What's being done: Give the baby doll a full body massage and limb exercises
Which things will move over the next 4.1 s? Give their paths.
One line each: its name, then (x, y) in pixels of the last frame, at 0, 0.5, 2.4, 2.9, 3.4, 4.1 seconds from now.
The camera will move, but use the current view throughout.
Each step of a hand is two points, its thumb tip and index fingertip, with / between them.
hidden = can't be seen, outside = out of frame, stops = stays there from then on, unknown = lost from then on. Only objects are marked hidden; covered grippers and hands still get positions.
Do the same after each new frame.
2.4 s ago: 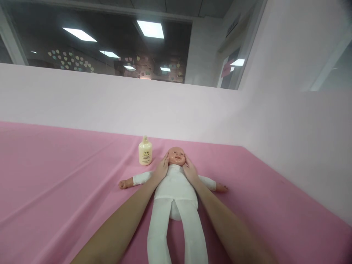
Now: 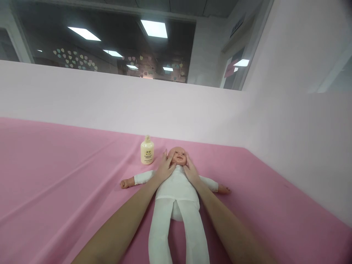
baby doll in white onesie: (177, 190) (177, 190) (178, 191) (179, 194) (178, 195) (175, 197)
left hand: (175, 164)/(174, 152) (174, 160)/(174, 151) (193, 184)/(202, 175) (191, 180)/(196, 177) (184, 172)/(188, 176) (181, 170)/(186, 172)

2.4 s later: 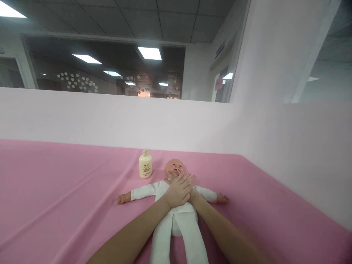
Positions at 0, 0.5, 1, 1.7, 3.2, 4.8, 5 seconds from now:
baby doll in white onesie: (176, 203) (177, 206) (177, 207) (174, 209) (173, 211) (176, 205) (176, 205)
left hand: (189, 194)/(198, 185) (188, 190)/(193, 187) (181, 183)/(185, 187) (179, 181)/(184, 182) (174, 201)/(181, 195) (157, 192)/(154, 185) (158, 191)/(155, 186)

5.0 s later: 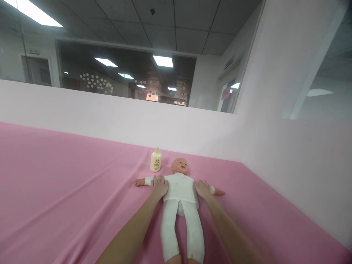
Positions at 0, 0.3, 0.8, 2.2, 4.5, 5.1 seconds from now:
baby doll in white onesie: (180, 194) (180, 193) (181, 196) (181, 196) (186, 190) (187, 190)
left hand: (167, 181)/(164, 177) (178, 185)/(177, 178) (183, 187)/(186, 180) (168, 189)/(167, 184) (163, 167)/(159, 164) (176, 178)/(178, 170)
right hand: (194, 182)/(195, 181) (180, 186)/(176, 177) (183, 193)/(184, 182) (198, 192)/(198, 194) (211, 176)/(221, 173) (201, 184)/(197, 173)

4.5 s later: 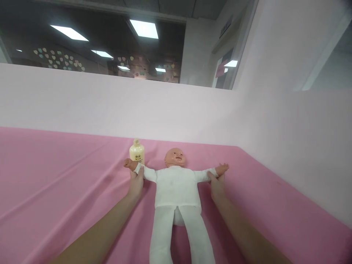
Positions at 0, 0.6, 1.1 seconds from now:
left hand: (144, 166)/(139, 161) (162, 179)/(165, 168) (154, 170)/(143, 160)
right hand: (209, 172)/(221, 165) (196, 183)/(190, 169) (204, 172)/(213, 163)

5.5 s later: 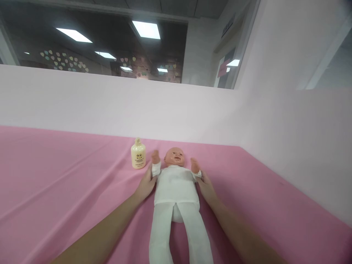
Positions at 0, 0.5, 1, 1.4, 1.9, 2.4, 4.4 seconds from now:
left hand: (158, 175)/(157, 163) (157, 178)/(161, 168) (151, 169)/(147, 163) (158, 175)/(158, 164) (157, 180)/(164, 168) (149, 166)/(140, 157) (159, 174)/(159, 163)

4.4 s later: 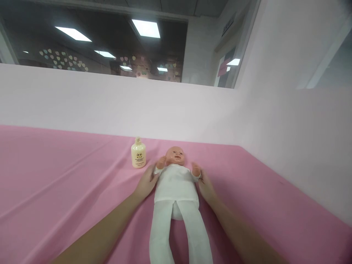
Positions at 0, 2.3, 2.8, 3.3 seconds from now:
left hand: (159, 172)/(159, 162) (159, 173)/(162, 163) (153, 168)/(151, 159) unknown

